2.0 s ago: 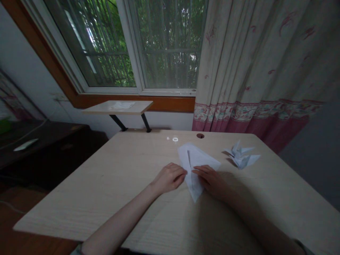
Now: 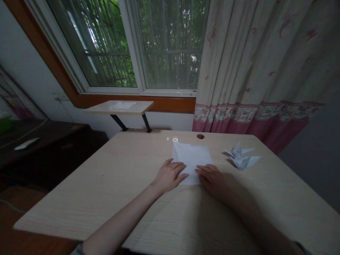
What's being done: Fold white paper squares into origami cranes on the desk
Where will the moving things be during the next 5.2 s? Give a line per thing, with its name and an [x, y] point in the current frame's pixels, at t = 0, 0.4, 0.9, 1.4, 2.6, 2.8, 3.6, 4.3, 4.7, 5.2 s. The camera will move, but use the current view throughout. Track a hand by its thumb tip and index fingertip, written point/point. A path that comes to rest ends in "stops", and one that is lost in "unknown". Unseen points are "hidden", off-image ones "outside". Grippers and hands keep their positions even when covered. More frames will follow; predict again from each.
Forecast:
left hand: [188, 175]/[187, 168] [190, 186]/[187, 167] [189, 181]/[189, 173] [186, 175]/[186, 173] [184, 171]/[186, 169] [184, 171]/[186, 168] [182, 172]/[185, 166] [183, 172]/[186, 170] [183, 177]/[188, 175] [185, 181]/[191, 181]
right hand: [202, 176]/[195, 172] [201, 177]/[195, 173] [200, 179]/[194, 173] [201, 178]/[196, 173] [205, 167]/[207, 158] [205, 167]/[206, 158] [203, 175]/[193, 171] [204, 176]/[193, 171] [205, 174]/[194, 169] [203, 173]/[195, 169]

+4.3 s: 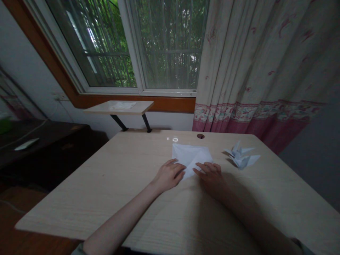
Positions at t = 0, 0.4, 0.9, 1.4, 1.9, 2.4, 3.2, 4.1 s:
left hand: [184, 172]/[186, 170] [184, 176]/[188, 175] [185, 180]/[192, 180] [190, 184]/[195, 177] [189, 185]/[193, 177] [189, 184]/[193, 177] [189, 183]/[193, 177] [185, 178]/[193, 176]
right hand: [204, 175]/[193, 171] [205, 173]/[194, 169] [204, 173]/[195, 169] [204, 174]/[196, 169] [204, 174]/[196, 169] [206, 170]/[202, 170] [206, 171]/[206, 176] [202, 177]/[203, 180]

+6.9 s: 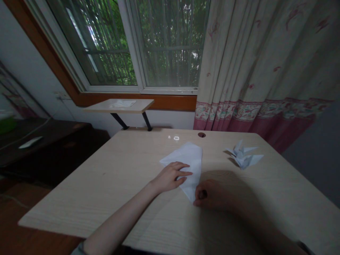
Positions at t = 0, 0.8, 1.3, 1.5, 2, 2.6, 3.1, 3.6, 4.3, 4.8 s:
white origami paper square: [186, 162] [187, 161] [188, 161] [189, 161] [191, 159] stops
left hand: [186, 178]/[193, 175] [185, 177]/[193, 174] [184, 174]/[194, 174] [186, 177]/[193, 174] [191, 186]/[190, 172] [183, 172]/[187, 167] [185, 173]/[186, 170] [183, 176]/[189, 173] [183, 173]/[188, 171] [187, 175]/[183, 156]
right hand: [198, 205]/[199, 206] [207, 169]/[204, 174] [205, 170]/[202, 175] [204, 170]/[201, 174] [203, 172]/[201, 176] [202, 173]/[200, 176] [205, 169]/[199, 164] [203, 174]/[196, 172] [205, 174]/[199, 176] [205, 170]/[201, 173]

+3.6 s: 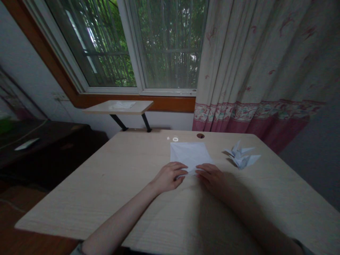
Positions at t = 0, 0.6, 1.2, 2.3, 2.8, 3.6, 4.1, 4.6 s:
left hand: [183, 177]/[188, 174] [182, 174]/[187, 172] [187, 176]/[182, 157] [183, 168]/[177, 151] [180, 163]/[179, 151] [178, 166]/[184, 158] [180, 171]/[188, 167] [182, 171]/[188, 165]
right hand: [202, 174]/[195, 173] [204, 174]/[198, 177] [204, 171]/[200, 174] [202, 169]/[200, 171] [203, 169]/[202, 173] [202, 170]/[197, 168] [203, 173]/[196, 165] [201, 176]/[194, 171]

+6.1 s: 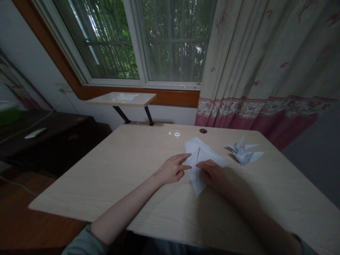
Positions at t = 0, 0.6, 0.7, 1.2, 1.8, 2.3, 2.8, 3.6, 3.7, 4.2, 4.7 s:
left hand: [180, 170]/[192, 169] [182, 168]/[189, 167] [184, 167]/[188, 167] [186, 166]/[183, 164] [186, 165]/[182, 165] [187, 168]/[181, 169] [189, 175]/[180, 173] [192, 185]/[181, 180] [192, 188]/[181, 181] [194, 198]/[183, 186] [193, 185]/[185, 181]

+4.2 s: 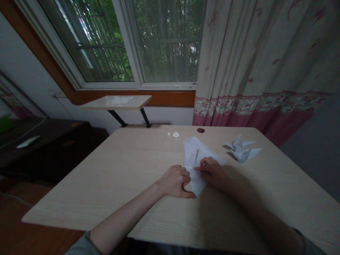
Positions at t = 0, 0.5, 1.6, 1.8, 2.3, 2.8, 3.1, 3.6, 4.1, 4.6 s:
white origami paper square: [199, 161] [199, 160] [197, 160] [197, 160] [195, 162] [193, 161] [192, 161] [192, 158] stops
left hand: [195, 199]/[183, 188] [193, 186]/[185, 183] [184, 172]/[188, 174] [185, 175]/[190, 173] [192, 186]/[194, 178] [196, 189]/[195, 180] [195, 183]/[189, 177] [193, 182]/[188, 169] [193, 181]/[191, 176] [188, 174]/[186, 175]
right hand: [203, 171]/[195, 172] [204, 171]/[195, 171] [206, 168]/[197, 168] [205, 168]/[196, 166] [204, 169]/[196, 164] [203, 168]/[195, 162] [203, 167]/[196, 162] [204, 170]/[196, 164] [206, 169]/[197, 165] [202, 170]/[199, 165]

